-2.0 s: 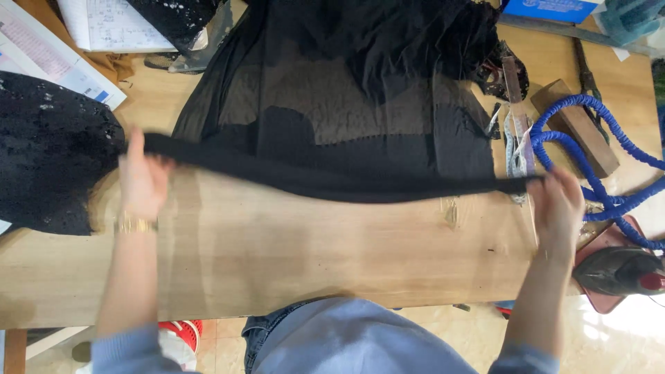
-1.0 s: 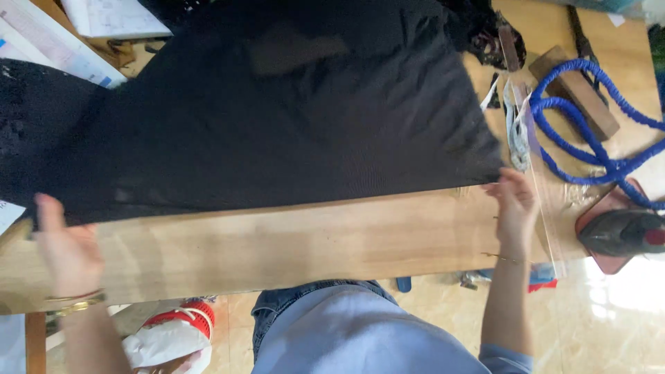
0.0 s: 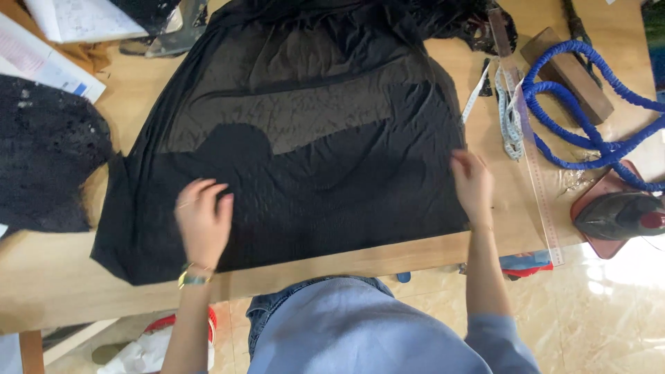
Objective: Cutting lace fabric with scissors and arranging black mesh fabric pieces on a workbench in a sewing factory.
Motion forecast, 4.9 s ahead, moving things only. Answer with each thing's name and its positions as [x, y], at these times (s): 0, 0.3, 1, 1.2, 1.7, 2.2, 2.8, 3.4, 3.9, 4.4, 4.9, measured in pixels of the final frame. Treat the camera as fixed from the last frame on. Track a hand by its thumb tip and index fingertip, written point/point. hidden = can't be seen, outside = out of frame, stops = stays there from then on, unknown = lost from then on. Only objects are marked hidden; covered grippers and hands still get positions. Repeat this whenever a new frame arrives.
black mesh fabric: [296, 145] [300, 145] [305, 140] [309, 140] [298, 140] [300, 135] [304, 138] [291, 138] [293, 135] stops
left hand: [227, 194]/[221, 188] [254, 134]/[247, 113] [241, 117]/[231, 99] [240, 123]/[228, 115] [236, 120]/[228, 124] [231, 113]/[221, 109] [267, 182]/[252, 156] stops
right hand: [456, 159]/[455, 153] [453, 82]/[453, 77] [455, 71]/[463, 71] [453, 75]/[457, 75] [443, 87]/[448, 91] [456, 89]/[465, 83] [457, 189]/[473, 177] [420, 97]/[424, 93] [414, 93]/[417, 91] [412, 90]/[414, 87] [431, 102]/[429, 94]

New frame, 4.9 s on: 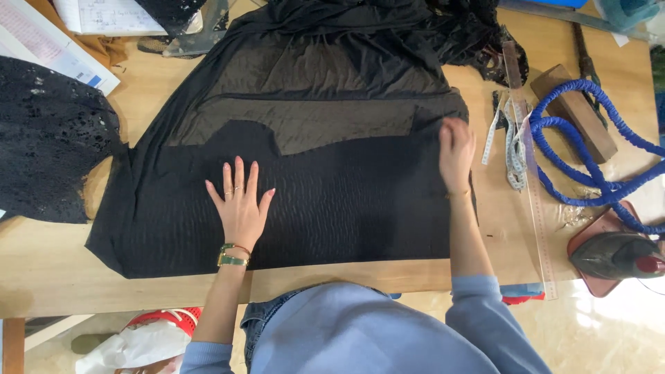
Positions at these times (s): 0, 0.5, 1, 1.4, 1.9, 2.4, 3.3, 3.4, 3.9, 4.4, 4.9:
black lace piece: [29, 135] [29, 135] [29, 135] [29, 135] [29, 135] [29, 135] [29, 135] [29, 135] [29, 135] [29, 135] outside
left hand: [272, 190]/[257, 163] [253, 201]/[234, 177] [233, 212]/[213, 188] [229, 211]/[211, 186] [222, 212]/[201, 187] [228, 209]/[207, 184] [222, 211]/[197, 188] [220, 212]/[196, 189] [123, 178]/[88, 161] [23, 148]/[21, 144] outside
right hand: [442, 126]/[441, 118] [428, 116]/[433, 108] [423, 104]/[430, 105] [442, 102]/[443, 91] [442, 133]/[458, 120] [415, 105]/[422, 113] [442, 125]/[455, 110] [436, 124]/[446, 109] [438, 124]/[452, 106] [412, 178]/[423, 159] [417, 207]/[421, 187]

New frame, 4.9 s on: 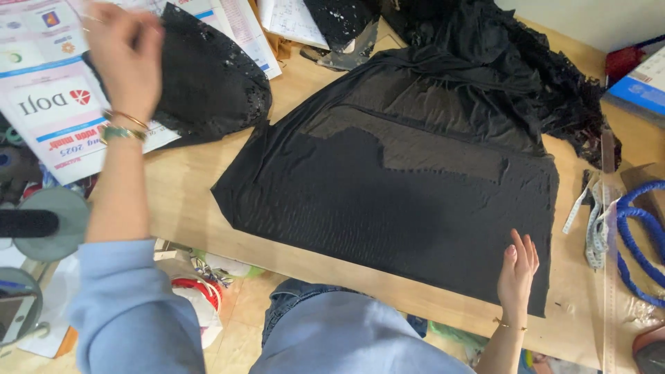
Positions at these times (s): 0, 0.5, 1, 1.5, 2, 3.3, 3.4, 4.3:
black lace piece: [171, 73] [164, 76] [478, 113] [655, 262] [568, 279] [605, 314] [576, 304] [524, 286]
left hand: [153, 26]/[156, 31] [145, 5]/[136, 21] [449, 27]/[440, 32] outside [613, 283]/[610, 287] [626, 237]/[640, 233] [621, 235]/[621, 226] [545, 295]/[560, 273]
right hand: [513, 247]/[513, 231] [494, 215]/[488, 189] [504, 225]/[523, 149] [603, 275]/[608, 246] [573, 309]/[578, 308] outside outside/[614, 373] [555, 367]/[563, 365]

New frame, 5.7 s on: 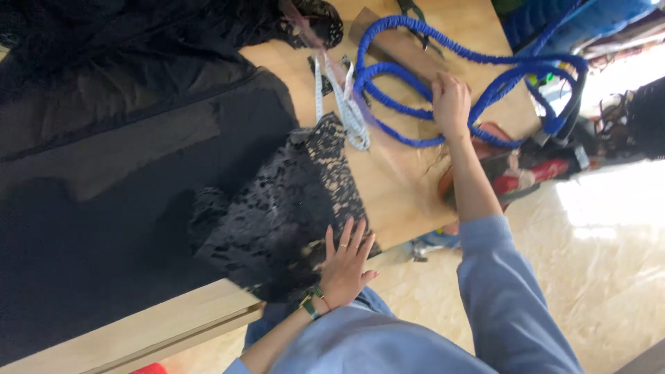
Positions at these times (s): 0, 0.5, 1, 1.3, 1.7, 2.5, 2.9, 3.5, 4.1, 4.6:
large tailor's scissors: [414, 15] [409, 1] [455, 30] [499, 138] [441, 315] [389, 282] [387, 281] [380, 261] [375, 257] [373, 254]
left hand: [377, 269]/[373, 235] [384, 256]/[381, 224] [380, 276]/[386, 250] [363, 264]/[377, 261] [366, 254]/[369, 252] [364, 260]/[367, 259] [363, 260]/[367, 258] [364, 259]/[367, 258] stops
right hand: [433, 82]/[433, 80] [425, 45]/[434, 46] [488, 62]/[498, 56] [513, 183]/[528, 187] [458, 331]/[423, 315] [392, 292]/[386, 273] [387, 284]/[384, 268] [384, 263]/[372, 261] [372, 252]/[369, 261] [374, 248]/[371, 265]

